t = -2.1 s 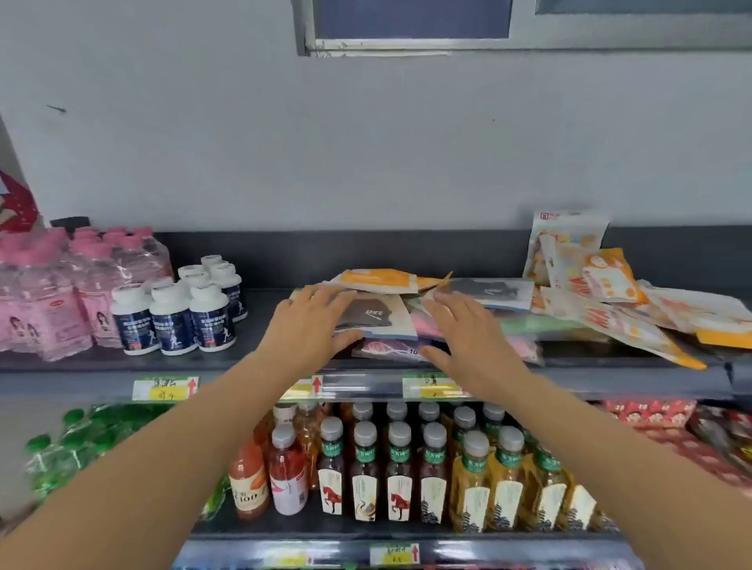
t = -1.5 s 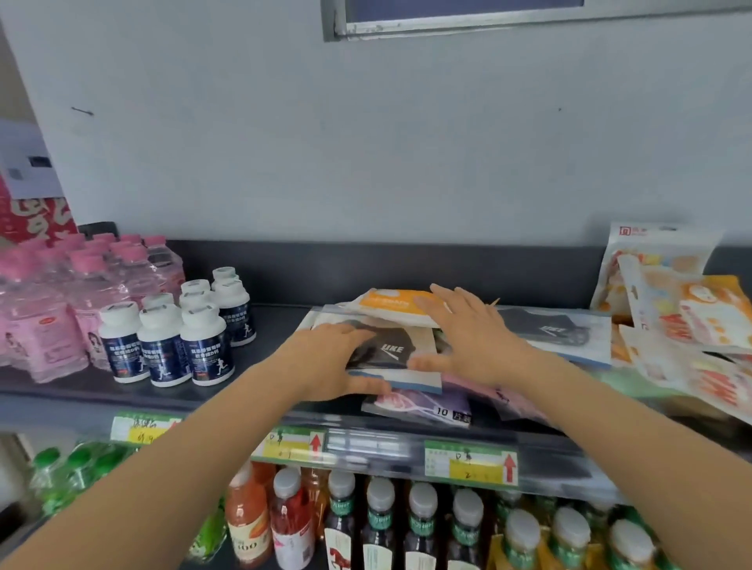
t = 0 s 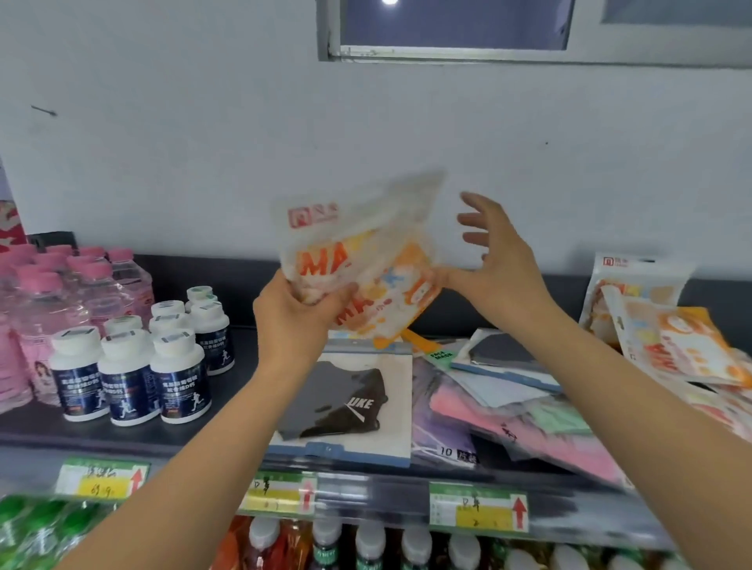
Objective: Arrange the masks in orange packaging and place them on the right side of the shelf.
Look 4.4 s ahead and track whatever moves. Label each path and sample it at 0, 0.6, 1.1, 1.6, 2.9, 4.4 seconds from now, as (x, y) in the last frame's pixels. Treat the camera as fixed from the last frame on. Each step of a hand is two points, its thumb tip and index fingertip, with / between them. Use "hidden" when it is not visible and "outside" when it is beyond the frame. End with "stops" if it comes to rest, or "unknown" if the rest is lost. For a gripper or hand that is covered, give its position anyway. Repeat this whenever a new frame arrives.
bunch of orange mask packets: (358, 261) (358, 331) (358, 340) (256, 234) (295, 269) outside
orange and white mask packet: (405, 341) (405, 341) (405, 341) (405, 341) (405, 268) hidden
left hand: (356, 285)/(332, 264) (339, 304)/(333, 282) (298, 282)/(317, 289) (265, 250)/(226, 224) (349, 294)/(319, 272) outside
right hand: (420, 267)/(452, 199) (378, 337)/(398, 298) (399, 310)/(394, 317) (375, 274)/(387, 256) (460, 298)/(475, 302) unknown

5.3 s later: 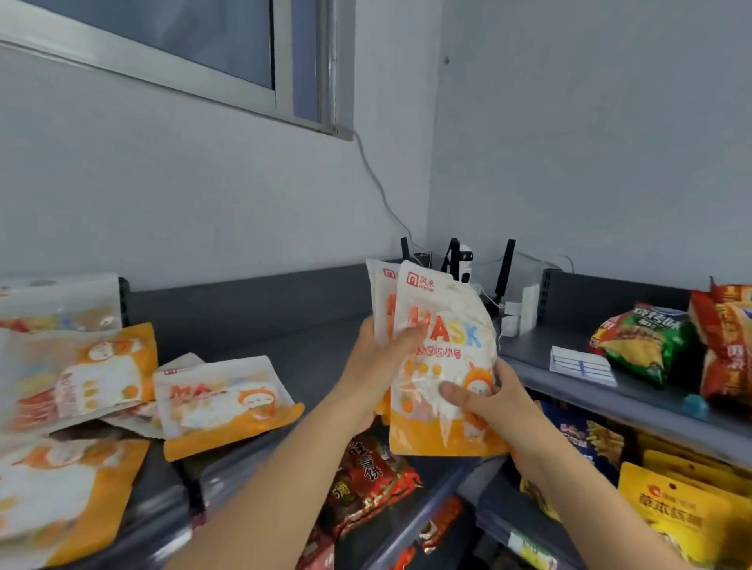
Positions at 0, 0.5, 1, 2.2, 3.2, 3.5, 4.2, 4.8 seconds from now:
bunch of orange mask packets: (384, 308) (379, 254) (374, 268) (391, 277) hidden hidden hidden hidden
orange and white mask packet: (444, 362) (419, 280) (406, 283) (402, 295) stops
orange and white mask packet: (223, 403) (223, 403) (223, 403) (223, 403) (240, 397) (144, 316) outside outside
orange and white mask packet: (59, 499) (59, 499) (59, 499) (59, 499) (59, 499) (59, 499) outside (72, 403)
left hand: (428, 328)/(428, 317) (410, 283)/(402, 268) (389, 287)/(376, 283) (324, 350)/(310, 326) (195, 410)/(168, 382) (127, 342)/(62, 308) unknown
right hand: (444, 393)/(467, 352) (414, 303)/(444, 275) (399, 299)/(419, 273) (312, 319)/(304, 293) (219, 363)/(219, 346) (120, 275)/(127, 258) outside (62, 367)/(35, 345)

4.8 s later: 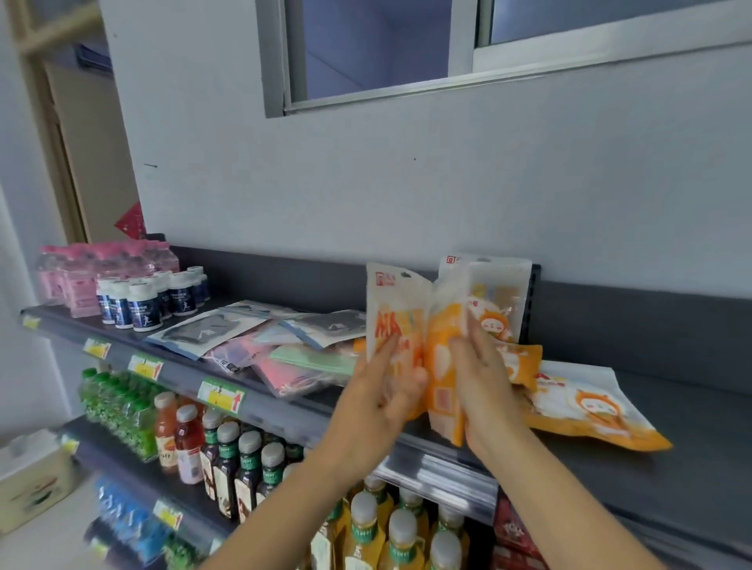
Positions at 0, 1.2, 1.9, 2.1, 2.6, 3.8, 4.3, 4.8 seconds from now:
orange and white mask packet: (397, 329) (230, 253) (222, 253) (233, 254) (301, 263) outside hidden outside
orange and white mask packet: (449, 353) (284, 273) (277, 271) (290, 274) (338, 272) outside hidden outside
orange and white mask packet: hidden (387, 344) (389, 272) (382, 248) (362, 280) outside hidden hidden
left hand: (430, 369)/(407, 324) (266, 293)/(262, 264) (260, 288)/(267, 269) (272, 285)/(282, 269) (332, 290)/(344, 273) outside unknown
right hand: (445, 324)/(437, 302) (403, 353)/(397, 351) (427, 225)/(424, 232) (432, 186)/(431, 193) (347, 307)/(334, 307) unknown

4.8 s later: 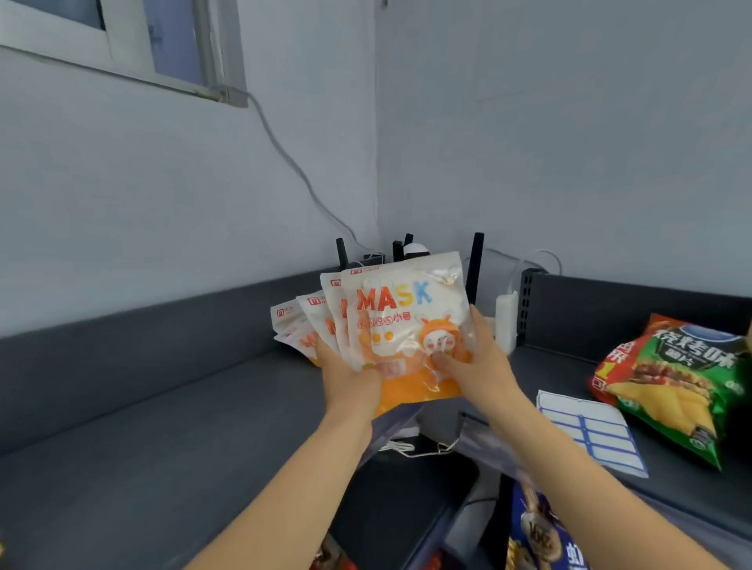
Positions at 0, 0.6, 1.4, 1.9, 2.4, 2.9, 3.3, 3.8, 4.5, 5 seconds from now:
orange and white mask packet: (322, 323) (314, 339) (326, 311) (325, 321) (328, 321) (332, 321) (332, 321) (332, 321) hidden hidden
orange and white mask packet: (338, 320) (324, 339) (336, 316) (338, 315) (339, 315) (341, 314) (341, 314) (341, 314) hidden hidden
orange and white mask packet: (411, 331) (369, 340) (378, 325) (373, 333) (358, 322) (387, 342) (396, 341) (396, 345) hidden hidden
left hand: (386, 365)/(338, 316) (357, 371)/(308, 359) (389, 343)/(342, 325) (367, 337)/(340, 341) (360, 337)/(304, 312) (380, 357)/(315, 317) (376, 345)/(345, 323) (145, 474)/(126, 420) unknown
right hand: (428, 348)/(450, 297) (374, 359)/(396, 333) (371, 329)/(388, 318) (370, 341)/(405, 317) (375, 338)/(396, 316) (405, 359)/(411, 342) (391, 341)/(394, 313) (262, 409)/(252, 364) outside outside

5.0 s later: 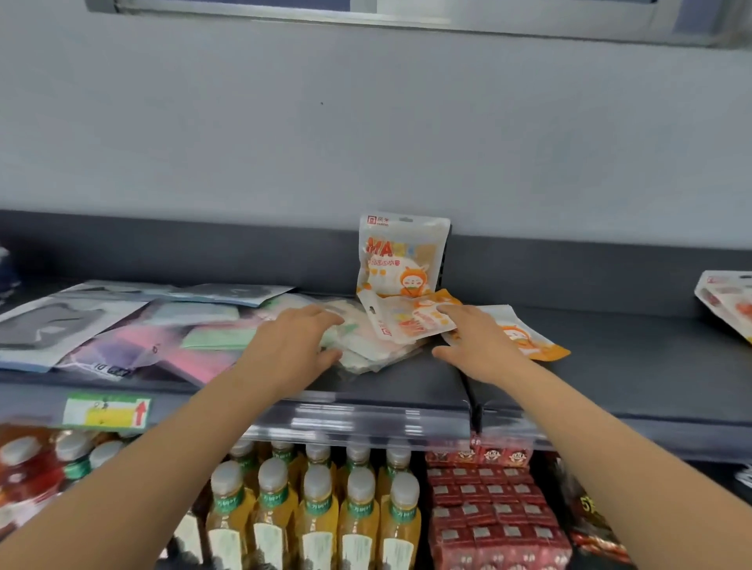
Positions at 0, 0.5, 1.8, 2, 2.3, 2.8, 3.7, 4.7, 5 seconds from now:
orange and white mask packet: (409, 317) (406, 318) (401, 294) (398, 298) (359, 273) (197, 228) (49, 190) (356, 365) (470, 291)
orange and white mask packet: (523, 336) (523, 336) (517, 335) (516, 334) (427, 299) (301, 260) (157, 234) (379, 340) (505, 267)
orange and white mask packet: (402, 256) (402, 256) (402, 256) (402, 256) (402, 256) (405, 260) (277, 259) (472, 371) (553, 342)
left hand: (343, 346)/(345, 312) (353, 343)/(345, 319) (401, 298)/(405, 277) (396, 301)/(402, 282) (394, 275)/(410, 277) (262, 262)/(231, 243) (111, 236)/(104, 240) (366, 297)/(398, 290) (538, 363)/(509, 277)
right hand: (429, 346)/(436, 301) (440, 317)/(435, 314) (460, 365)/(483, 361) (484, 342)/(495, 353) (409, 333)/(397, 319) (425, 274)/(433, 233) (276, 221)/(282, 199) (430, 322)/(429, 302) (531, 283)/(556, 281)

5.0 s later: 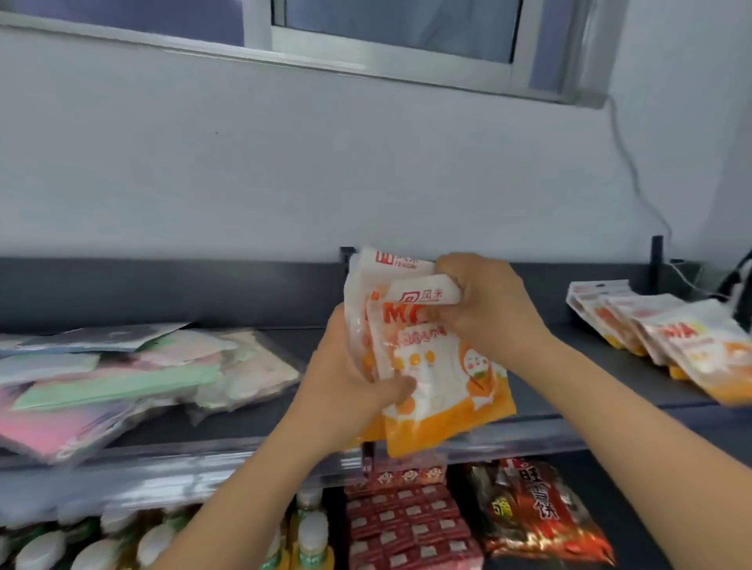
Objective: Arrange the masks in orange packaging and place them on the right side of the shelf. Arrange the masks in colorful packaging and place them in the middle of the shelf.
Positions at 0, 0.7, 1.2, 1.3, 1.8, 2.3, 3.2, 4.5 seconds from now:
orange and white mask packet: (357, 317) (660, 291) (691, 304) (681, 307) (654, 318) (618, 294) (642, 303) hidden
orange and white mask packet: (378, 294) (676, 298) (709, 300) (701, 303) (682, 317) (638, 296) (667, 300) hidden
orange and white mask packet: (444, 358) outside outside outside outside (719, 311) outside hidden
left hand: (417, 383)/(388, 302) (707, 342)/(692, 295) outside/(719, 308) (751, 346)/(697, 312) (730, 347)/(657, 336) (682, 348)/(621, 312) (750, 357)/(677, 318) (370, 462)/(352, 413)
right hand: (411, 307)/(426, 304) outside outside outside (735, 353)/outside (680, 352)/(708, 326) (734, 350)/outside (470, 389)/(458, 374)

